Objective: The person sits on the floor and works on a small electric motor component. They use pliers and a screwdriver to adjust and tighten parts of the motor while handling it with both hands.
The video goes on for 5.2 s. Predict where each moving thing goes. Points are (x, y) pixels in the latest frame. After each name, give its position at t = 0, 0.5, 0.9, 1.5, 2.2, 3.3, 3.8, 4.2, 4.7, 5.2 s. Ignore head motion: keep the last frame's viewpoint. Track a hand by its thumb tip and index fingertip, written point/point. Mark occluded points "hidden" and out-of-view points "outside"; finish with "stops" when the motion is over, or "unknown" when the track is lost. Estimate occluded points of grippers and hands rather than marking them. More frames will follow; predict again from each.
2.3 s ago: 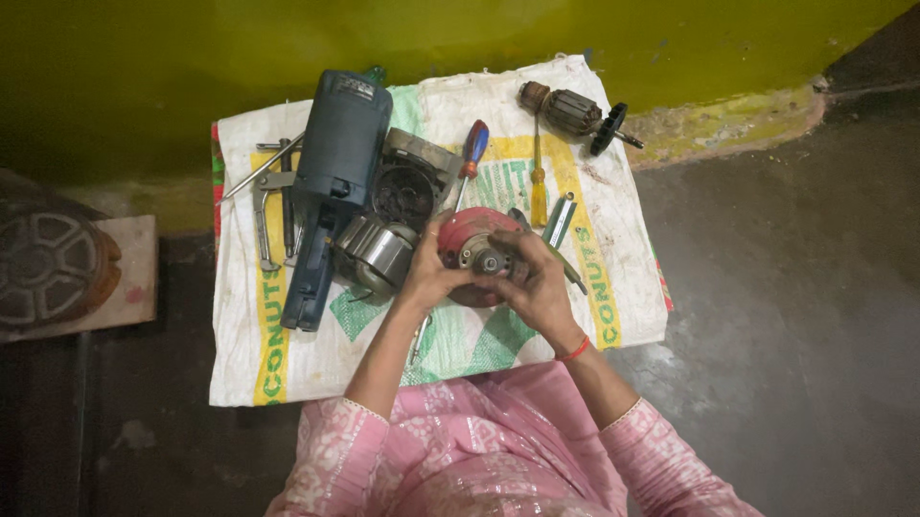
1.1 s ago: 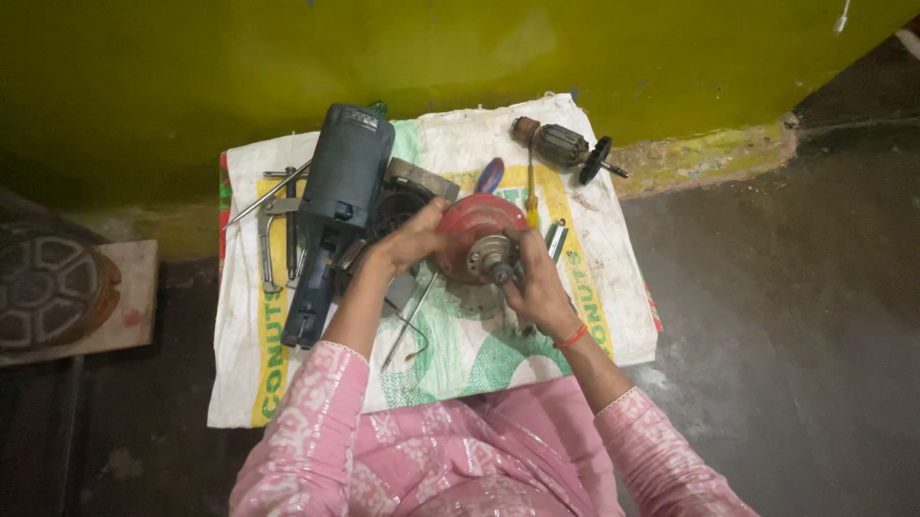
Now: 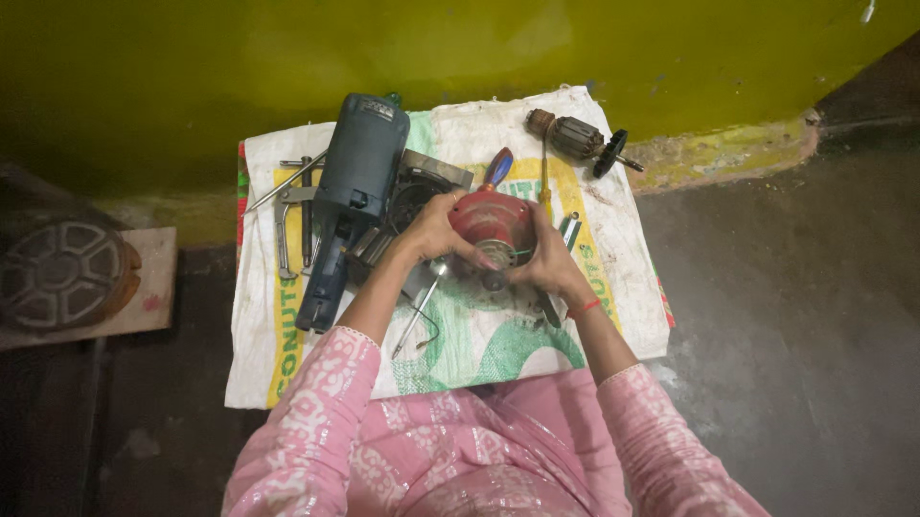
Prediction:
red flanged motor component: (492, 234) (491, 230) (489, 227) (486, 224) (485, 248) (486, 245) (487, 246) (484, 246) stops
left hand: (481, 266)/(477, 206) (483, 263)/(471, 195) (487, 256)/(469, 190) (488, 288)/(482, 204) (490, 240)/(496, 230) (487, 238)/(495, 235) (489, 249)/(494, 239) (483, 254)/(489, 240) (486, 286)/(496, 241) (487, 290)/(500, 238)
right hand: (499, 278)/(522, 202) (499, 271)/(516, 203) (501, 267)/(512, 207) (490, 261)/(525, 211) (499, 274)/(504, 216) (510, 215)/(506, 213) (512, 212)/(506, 208) (507, 213)/(505, 211) (503, 232)/(498, 218) (505, 238)/(507, 233)

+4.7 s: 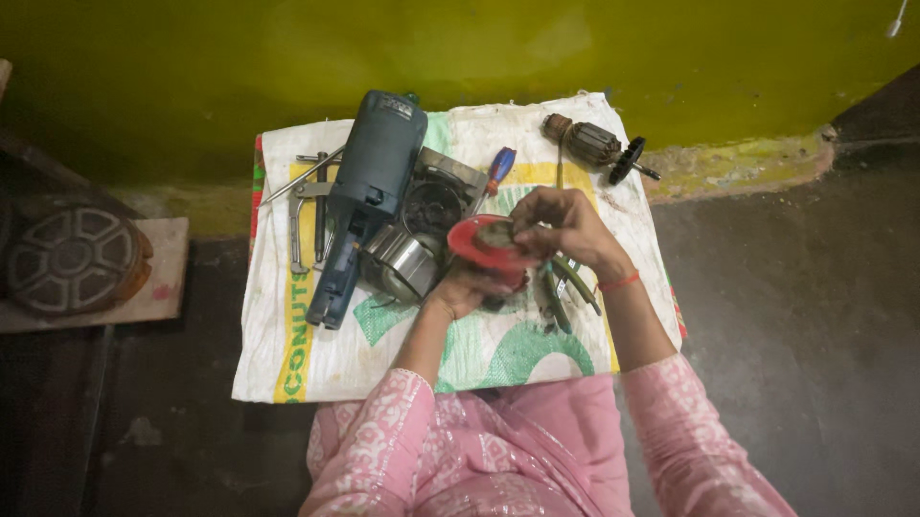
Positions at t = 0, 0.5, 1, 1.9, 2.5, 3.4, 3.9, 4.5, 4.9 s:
red flanged motor component: (492, 254) (496, 253) (504, 256) (509, 245) stops
left hand: (502, 291)/(512, 246) (502, 294)/(517, 243) (488, 249)/(507, 241) (489, 243)/(511, 248) (490, 244)/(513, 249) (488, 241)/(513, 248) (488, 242)/(515, 251) (489, 241)/(519, 257) (485, 230)/(523, 261)
right hand: (523, 237)/(518, 223) (526, 243)/(527, 238) (524, 222)/(524, 221) (531, 211)/(545, 215) (529, 207)/(530, 210) (536, 216)/(530, 214) (520, 205)/(522, 219) (531, 213)/(536, 217) (589, 186)/(570, 194)

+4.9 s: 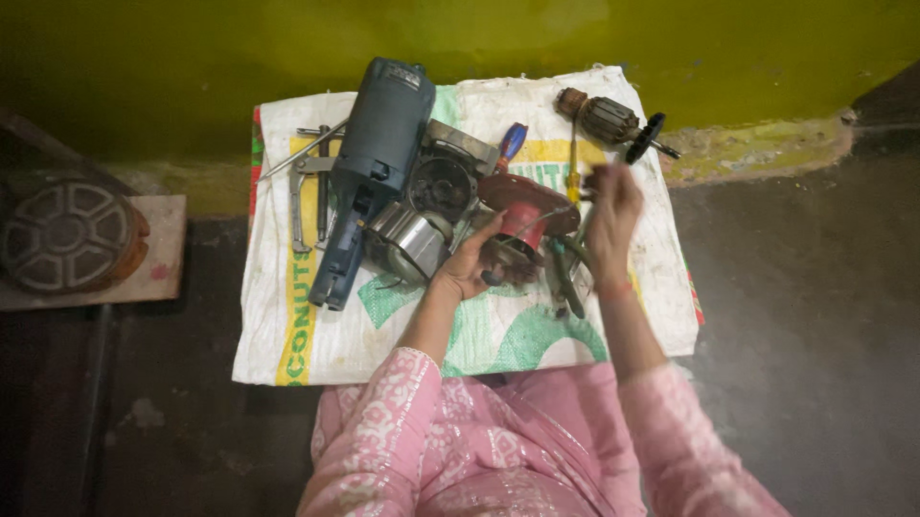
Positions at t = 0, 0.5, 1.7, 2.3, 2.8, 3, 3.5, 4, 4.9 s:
green-handled pliers: (568, 267) (568, 267) (568, 267) (565, 261) (565, 266) (566, 285) (562, 294) stops
yellow screwdriver: (572, 175) (572, 175) (572, 175) (572, 175) (572, 175) (572, 175) (573, 177) (640, 255) (601, 280)
left hand: (496, 212)/(535, 246) (493, 214)/(527, 221) (498, 231)/(526, 224) (503, 236)/(523, 242) (501, 234)/(527, 247) (500, 236)/(527, 246) (492, 240)/(523, 236) (493, 231)/(516, 212) (482, 223)/(522, 231)
right hand: (607, 166)/(586, 174) (519, 258)/(548, 225) (530, 260)/(549, 231) (546, 260)/(559, 244) (557, 293)/(580, 275) (571, 308)/(584, 294) (567, 211)/(579, 188) (684, 287)/(695, 269) (631, 294)/(633, 276)

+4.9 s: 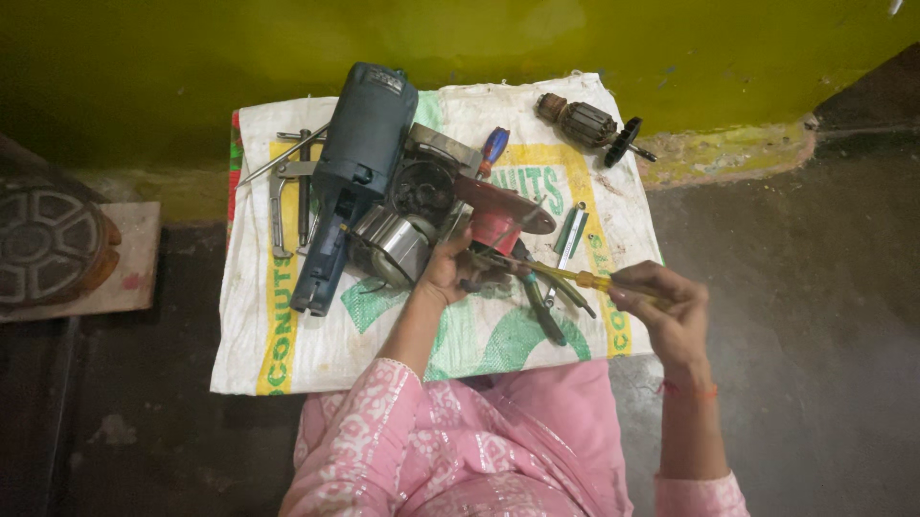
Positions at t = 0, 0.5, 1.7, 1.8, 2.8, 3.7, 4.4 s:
yellow screwdriver: (582, 279) (575, 284) (559, 285) (557, 281) (639, 241) (560, 268) (560, 268)
left hand: (466, 225)/(507, 233) (471, 217)/(516, 251) (463, 222)/(509, 239) (462, 230)/(504, 232) (506, 267)/(477, 225) (509, 269)/(475, 209) (504, 272)/(466, 210)
right hand: (614, 294)/(615, 275) (603, 308)/(604, 288) (594, 300)/(591, 296) (593, 298)/(593, 293) (655, 256)/(650, 248) (514, 209)/(512, 196) (525, 202)/(520, 203)

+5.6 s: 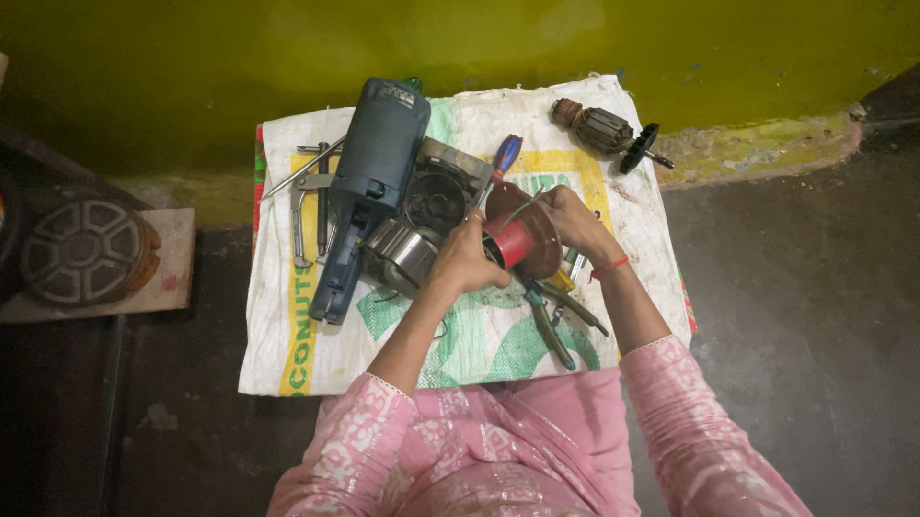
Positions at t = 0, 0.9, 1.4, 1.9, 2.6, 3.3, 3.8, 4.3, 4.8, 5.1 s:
red flanged motor component: (515, 237) (523, 238) (527, 233) (525, 224) (533, 225) (517, 235) stops
left hand: (506, 280)/(480, 212) (512, 285)/(489, 222) (514, 276)/(492, 231) (503, 296)/(497, 209) (539, 236)/(528, 201) (540, 247)/(518, 214) (528, 257)/(523, 216) stops
right hand: (526, 207)/(534, 226) (535, 212)/(535, 225) (561, 200)/(553, 199) (507, 259)/(554, 192) (541, 246)/(560, 196) (528, 268)/(541, 212) (536, 247)/(543, 213) (530, 255)/(541, 213) (539, 247)/(548, 219) (541, 242)/(545, 228)

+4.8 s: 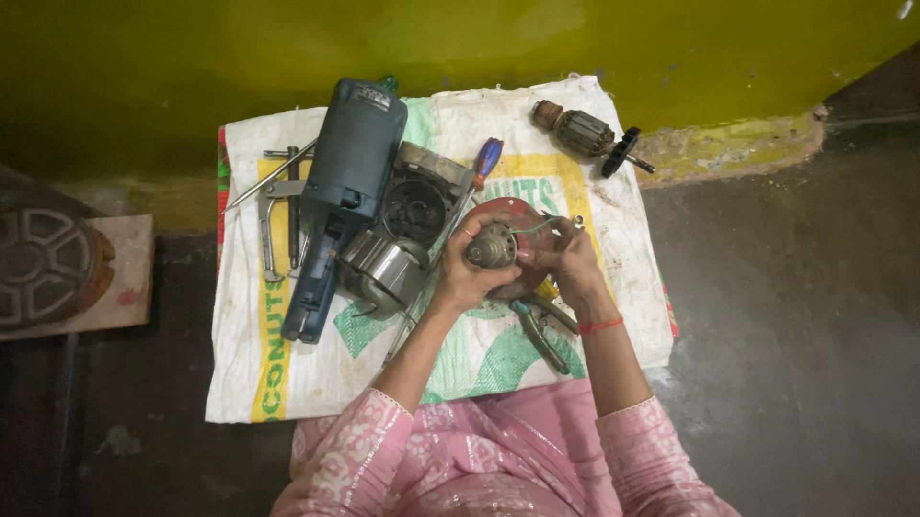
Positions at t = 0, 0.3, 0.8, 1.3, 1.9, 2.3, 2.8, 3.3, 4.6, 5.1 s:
left hand: (518, 272)/(506, 223) (518, 268)/(504, 220) (523, 274)/(512, 225) (532, 270)/(513, 228) (528, 267)/(508, 222) (524, 272)/(510, 220) (523, 281)/(518, 227) (516, 289)/(514, 238) (525, 280)/(500, 219) (523, 273)/(482, 212)
right hand: (524, 254)/(532, 223) (526, 248)/(529, 232) (533, 243)/(536, 222) (536, 248)/(530, 203) (516, 270)/(517, 202) (518, 272)/(514, 208) (521, 268)/(515, 202) (530, 284)/(517, 224) (520, 250)/(511, 223) (517, 291)/(532, 197)

